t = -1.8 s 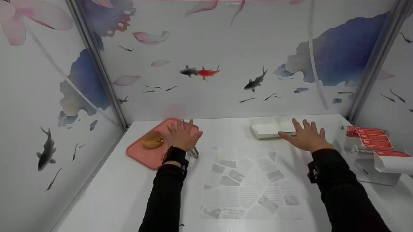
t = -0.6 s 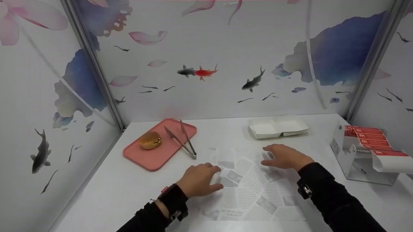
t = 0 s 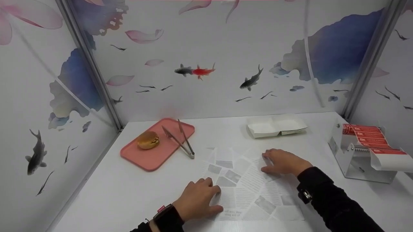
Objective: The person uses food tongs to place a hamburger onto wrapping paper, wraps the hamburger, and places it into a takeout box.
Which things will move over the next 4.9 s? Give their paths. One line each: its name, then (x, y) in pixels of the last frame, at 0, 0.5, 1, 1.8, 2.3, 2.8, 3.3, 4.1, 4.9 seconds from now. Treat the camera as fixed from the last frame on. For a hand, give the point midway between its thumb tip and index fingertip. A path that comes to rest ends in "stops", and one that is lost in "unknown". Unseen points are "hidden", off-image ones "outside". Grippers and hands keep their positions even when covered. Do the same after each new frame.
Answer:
newsprint-patterned wrapping paper: (248, 184) (246, 186) (242, 190) (241, 192) (241, 192) (241, 192) (241, 191) (244, 193) (248, 193)
left hand: (224, 202) (220, 200) (214, 190) (214, 187) (214, 187) (214, 187) (214, 187) (214, 198) (223, 206)
right hand: (265, 164) (271, 171) (279, 193) (280, 199) (280, 199) (280, 198) (279, 198) (279, 187) (264, 168)

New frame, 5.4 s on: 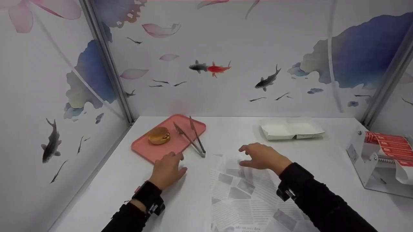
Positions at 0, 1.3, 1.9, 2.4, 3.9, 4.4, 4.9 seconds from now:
metal food tongs: (192, 138) (198, 142) (198, 141) (198, 141) (202, 142) (196, 135) (185, 140)
left hand: (189, 166) (184, 172) stops
right hand: (243, 158) (219, 155) (214, 158) (211, 156) (213, 151) (205, 145) (195, 148)

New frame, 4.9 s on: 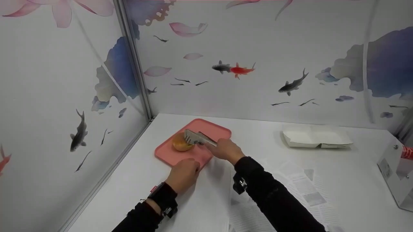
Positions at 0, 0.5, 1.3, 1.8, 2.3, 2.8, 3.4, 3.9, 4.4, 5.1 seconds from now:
metal food tongs: (205, 140) (202, 144) (208, 139) (235, 132) (266, 142) (300, 168) (325, 195) (325, 197) (330, 195) (322, 160)
hamburger: (183, 142) (182, 142) (185, 134) (210, 127) (236, 136) (264, 160) (287, 185) (288, 188) stops
left hand: (202, 172) (202, 172) (202, 173) (200, 171) (199, 170) (199, 170) (200, 170) (199, 169) (200, 169) (220, 163)
right hand: (215, 149) (210, 151) (217, 148) (248, 145) (280, 157) (319, 185) (344, 212) (344, 216) (351, 214) (333, 182)

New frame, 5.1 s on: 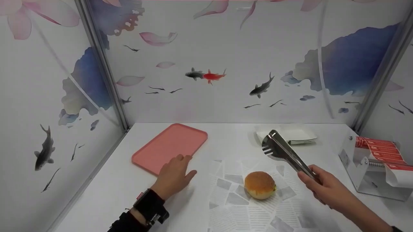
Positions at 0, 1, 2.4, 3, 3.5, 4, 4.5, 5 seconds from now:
metal food tongs: (289, 155) (232, 145) (165, 147) (159, 151) (157, 153) (156, 162) stops
left hand: (197, 167) (243, 151) (164, 154) (160, 156) (160, 153) (184, 154) (210, 168) (209, 170)
right hand: (300, 174) (234, 166) (259, 214) (273, 225) (275, 225) (283, 222) (285, 229) outside

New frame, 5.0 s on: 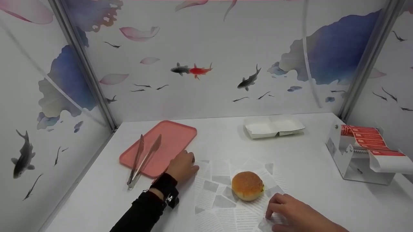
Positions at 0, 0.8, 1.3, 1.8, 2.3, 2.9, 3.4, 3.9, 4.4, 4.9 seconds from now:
newsprint-patterned wrapping paper: (243, 201) (243, 201) (244, 202) (244, 202) (245, 203) (247, 206) (250, 206) stops
left hand: (198, 166) (200, 166) (204, 163) (206, 162) (215, 159) (244, 171) (254, 185) stops
right hand: (273, 224) (280, 221) (280, 221) (280, 221) (279, 221) (279, 222) (278, 222) (278, 221) outside outside

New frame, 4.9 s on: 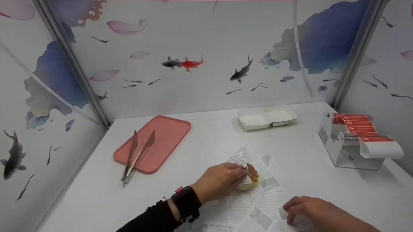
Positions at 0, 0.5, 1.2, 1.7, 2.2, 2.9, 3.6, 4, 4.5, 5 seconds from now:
newsprint-patterned wrapping paper: (242, 197) (242, 196) (242, 196) (240, 194) (238, 188) (237, 186) (236, 189) (239, 190) (243, 194) (244, 193)
left hand: (247, 177) (248, 176) (248, 177) (247, 177) (241, 179) (236, 170) (238, 177) (242, 183) (244, 191) (244, 185)
right hand: (294, 231) (293, 231) (288, 213) (266, 181) (252, 166) (246, 164) (247, 171) (244, 177) (247, 184) (249, 184)

